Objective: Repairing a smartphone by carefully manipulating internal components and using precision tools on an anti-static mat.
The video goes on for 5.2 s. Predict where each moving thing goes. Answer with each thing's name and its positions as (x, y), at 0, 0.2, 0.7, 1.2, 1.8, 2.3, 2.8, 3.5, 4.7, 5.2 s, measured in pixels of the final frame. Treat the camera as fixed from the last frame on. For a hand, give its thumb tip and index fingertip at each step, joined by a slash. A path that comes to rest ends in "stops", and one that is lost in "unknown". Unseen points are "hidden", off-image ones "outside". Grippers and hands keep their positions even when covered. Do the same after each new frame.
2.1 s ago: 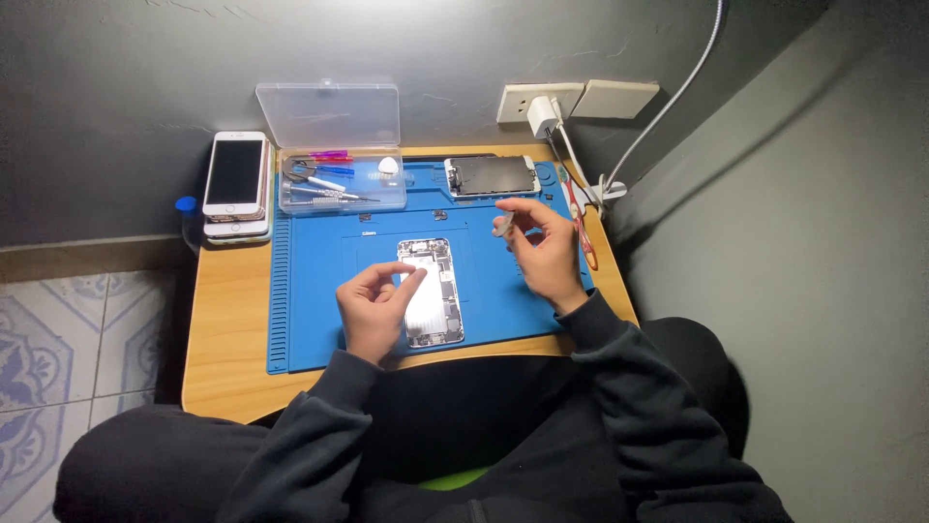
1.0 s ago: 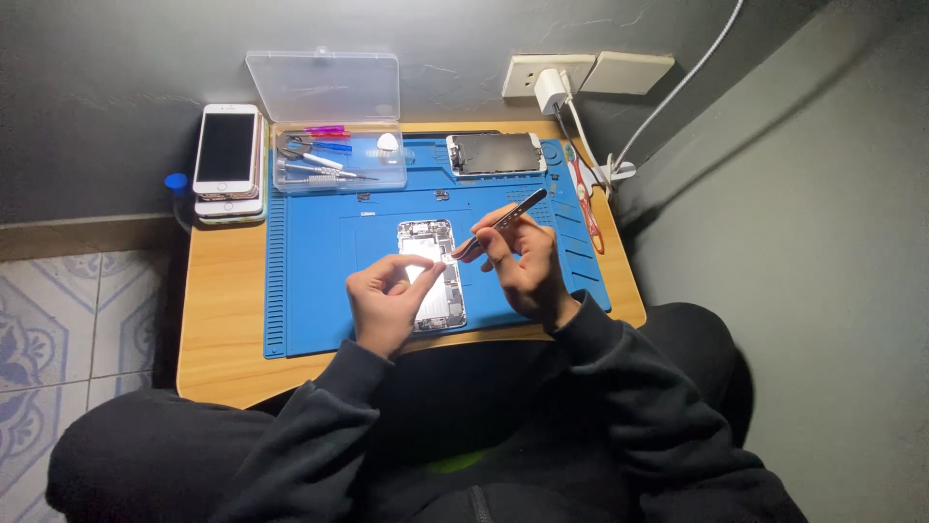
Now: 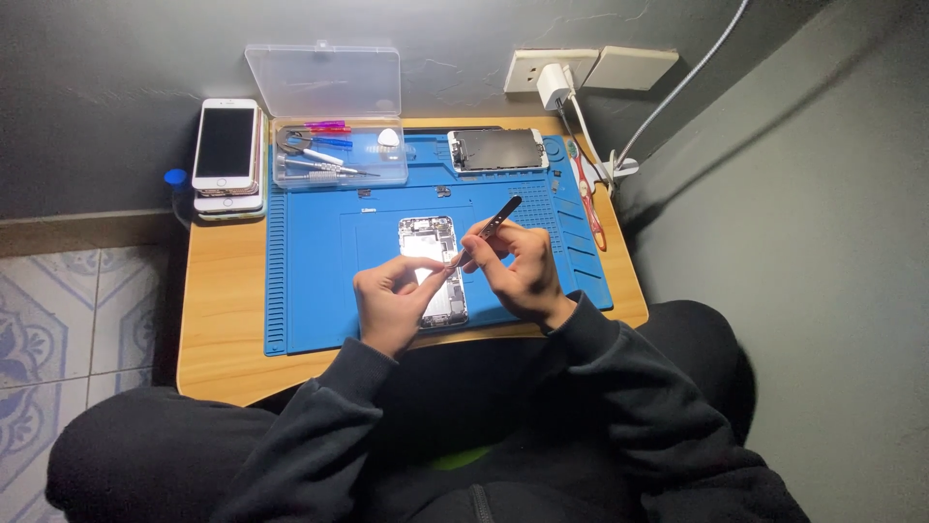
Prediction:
metal tweezers: (489, 228) (489, 229) (488, 229) (485, 228) (484, 233) (490, 241) (489, 248) (376, 182) (416, 187) (442, 229)
left hand: (448, 273)/(443, 264) (447, 272)/(443, 263) (447, 272)/(444, 265) (450, 271)/(447, 268) (448, 272)/(447, 273) (446, 268)/(432, 270) (443, 266)/(427, 268) (417, 280)/(392, 258) (424, 280)/(399, 246) (426, 277)/(406, 249)
right hand: (464, 238)/(460, 252) (462, 239)/(461, 253) (462, 238)/(459, 253) (459, 239)/(458, 258) (459, 243)/(458, 264) (463, 251)/(459, 260) (465, 253)/(461, 257) (357, 182)/(352, 182) (393, 188)/(387, 188) (422, 224)/(417, 223)

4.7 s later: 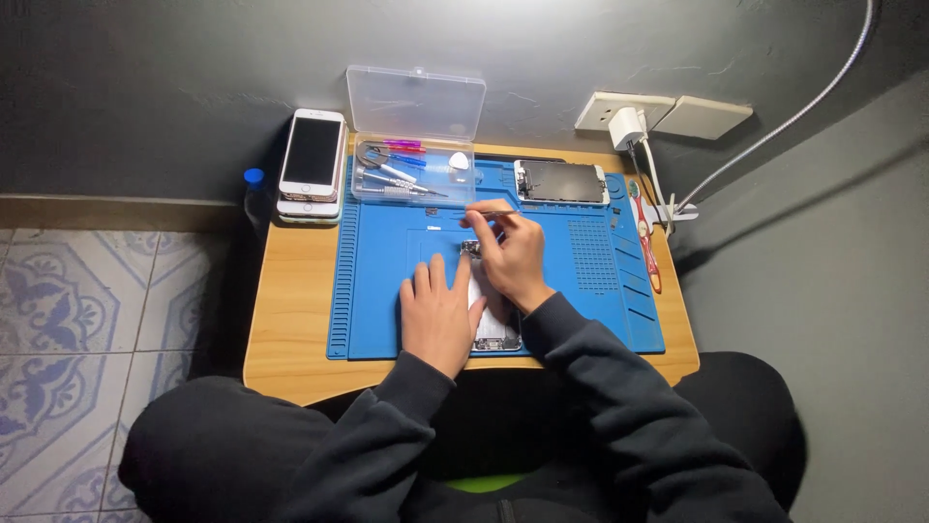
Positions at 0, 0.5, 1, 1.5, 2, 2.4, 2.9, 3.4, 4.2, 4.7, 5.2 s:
metal tweezers: (491, 214) (508, 256) (507, 259) (507, 260) (502, 259) (502, 260) (503, 248) (442, 206) (468, 205) (574, 208) (610, 229)
left hand: (480, 302)/(460, 266) (483, 300)/(466, 269) (483, 300)/(466, 269) (483, 301)/(466, 269) (483, 302)/(466, 270) (484, 302)/(466, 270) (483, 301)/(467, 270) (481, 302)/(462, 285) (482, 302)/(464, 281) (468, 295)/(468, 269) (467, 294)/(466, 267)
right hand: (468, 212)/(462, 211) (489, 249)/(484, 248) (486, 252)/(482, 250) (486, 252)/(482, 249) (484, 253)/(482, 250) (485, 252)/(482, 250) (485, 239)/(480, 239) (426, 209)/(427, 206) (449, 201)/(449, 200) (572, 226)/(569, 217) (606, 242)/(612, 232)

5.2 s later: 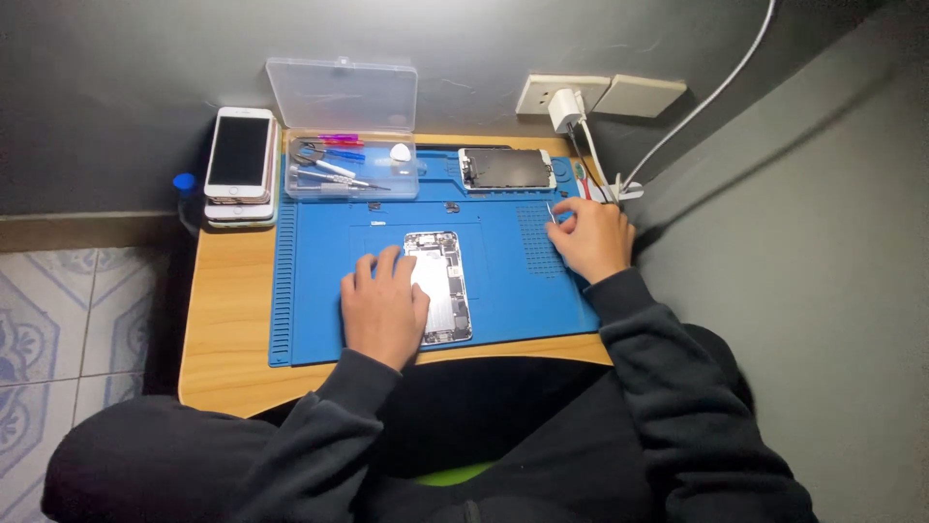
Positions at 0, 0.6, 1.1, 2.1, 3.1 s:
metal tweezers: (553, 216) (557, 221) (554, 226) (546, 236) hidden
silver precision screwdriver: (325, 189) (325, 189) (325, 189) (325, 189) (476, 235)
left hand: (415, 292)/(411, 265) (443, 279)/(415, 251) (443, 280)/(418, 252) (421, 296)/(412, 280) (438, 282)/(416, 250)
right hand: (551, 230)/(557, 219) (552, 223)/(555, 214) (525, 210)/(528, 206) (352, 174)/(357, 174) (485, 223)/(483, 217)

